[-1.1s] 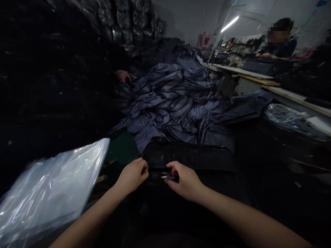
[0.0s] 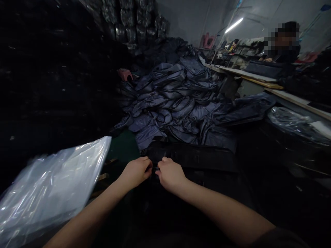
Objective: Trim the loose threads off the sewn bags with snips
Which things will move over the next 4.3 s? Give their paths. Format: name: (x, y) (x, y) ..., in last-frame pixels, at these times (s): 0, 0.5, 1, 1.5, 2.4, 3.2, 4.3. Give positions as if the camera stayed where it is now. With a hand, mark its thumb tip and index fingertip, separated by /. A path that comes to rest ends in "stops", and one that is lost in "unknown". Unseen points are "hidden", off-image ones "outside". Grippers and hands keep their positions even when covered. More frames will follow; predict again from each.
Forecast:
small metal thread snips: (157, 168) (155, 165) (182, 160) (175, 185) (177, 185) (170, 186) (167, 237)
black backpack with straps: (191, 193) (190, 193) (189, 195) (193, 196) (191, 198) (190, 197) (191, 200)
left hand: (150, 168)/(151, 169) (144, 163)/(146, 162) (161, 186)/(163, 182) (165, 184)/(164, 186) (159, 183)/(162, 180) (162, 185)/(162, 186) (125, 173)/(126, 172)
right hand: (157, 172)/(159, 171) (157, 166)/(157, 165) (182, 162)/(181, 159) (178, 188)/(175, 183) (182, 189)/(178, 183) (174, 190)/(171, 189) (170, 244)/(156, 214)

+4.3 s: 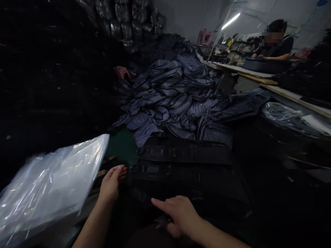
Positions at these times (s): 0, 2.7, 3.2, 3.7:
small metal thread snips: (163, 222) (162, 225) (207, 144) (207, 145)
black backpack with straps: (186, 189) (186, 185) (178, 183) (180, 180)
left hand: (123, 166)/(124, 166) (142, 151)/(131, 144) (139, 152)/(129, 145) (139, 148)/(133, 143)
right hand: (166, 228)/(153, 202) (165, 236)/(151, 211) (202, 146)/(201, 138) (201, 145)/(202, 148)

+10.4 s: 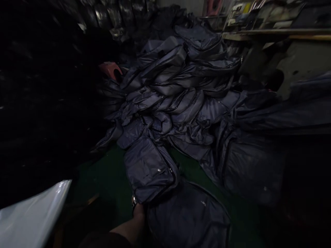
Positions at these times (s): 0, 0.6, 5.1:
gray bag with black zipper: (187, 217) (199, 220) hidden

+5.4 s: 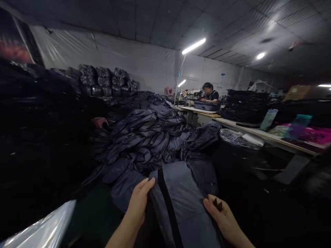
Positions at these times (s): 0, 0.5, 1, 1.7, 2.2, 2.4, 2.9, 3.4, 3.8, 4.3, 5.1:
small metal thread snips: (218, 205) (213, 199) (212, 206) (212, 205) (211, 203) (211, 203) (212, 204) (208, 187) (200, 177) (201, 179) (187, 187)
gray bag with black zipper: (182, 208) (182, 206) (179, 202) (180, 203) (179, 201) (180, 201) (181, 202) (183, 207) (185, 204) (184, 207) (180, 204)
left hand: (158, 177)/(157, 180) (149, 168)/(150, 176) (160, 172)/(165, 170) (152, 159)/(152, 161) (160, 168)/(162, 167) (161, 171)/(164, 172) (154, 162)/(154, 162) (154, 164)/(151, 174) (173, 188)/(173, 201) (163, 197)/(161, 207) (163, 197)/(166, 193)
right hand: (204, 199)/(215, 211) (201, 196)/(213, 208) (200, 203)/(205, 214) (200, 201)/(203, 213) (199, 201)/(202, 212) (199, 200)/(200, 211) (200, 201)/(199, 211) (197, 184)/(205, 195) (192, 173)/(192, 180) (194, 176)/(194, 183) (183, 189)/(182, 184)

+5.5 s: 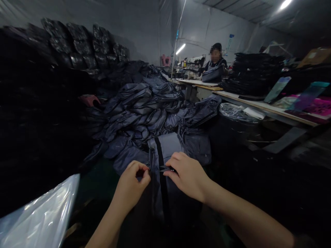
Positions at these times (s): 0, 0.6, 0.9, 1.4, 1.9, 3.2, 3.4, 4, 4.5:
small metal thread snips: (168, 169) (166, 167) (166, 167) (164, 167) (160, 166) (202, 195) (198, 201) (192, 170) (190, 172)
gray bag with black zipper: (174, 180) (171, 179) (170, 180) (168, 180) (167, 180) (168, 184) (168, 183) (167, 175) (165, 174)
left hand: (147, 171)/(148, 172) (154, 178)/(152, 179) (149, 175)/(148, 177) (119, 163)/(120, 167) (147, 173)/(150, 168) (140, 200)/(143, 211) (151, 198)/(155, 199) (155, 179)/(154, 179) (149, 194)/(153, 194)
right hand: (166, 172)/(167, 169) (163, 170)/(164, 167) (164, 170)/(164, 166) (162, 169)/(163, 166) (159, 169)/(160, 165) (191, 196)/(191, 183) (187, 204)/(188, 188) (184, 168)/(184, 164) (184, 174)/(188, 166)

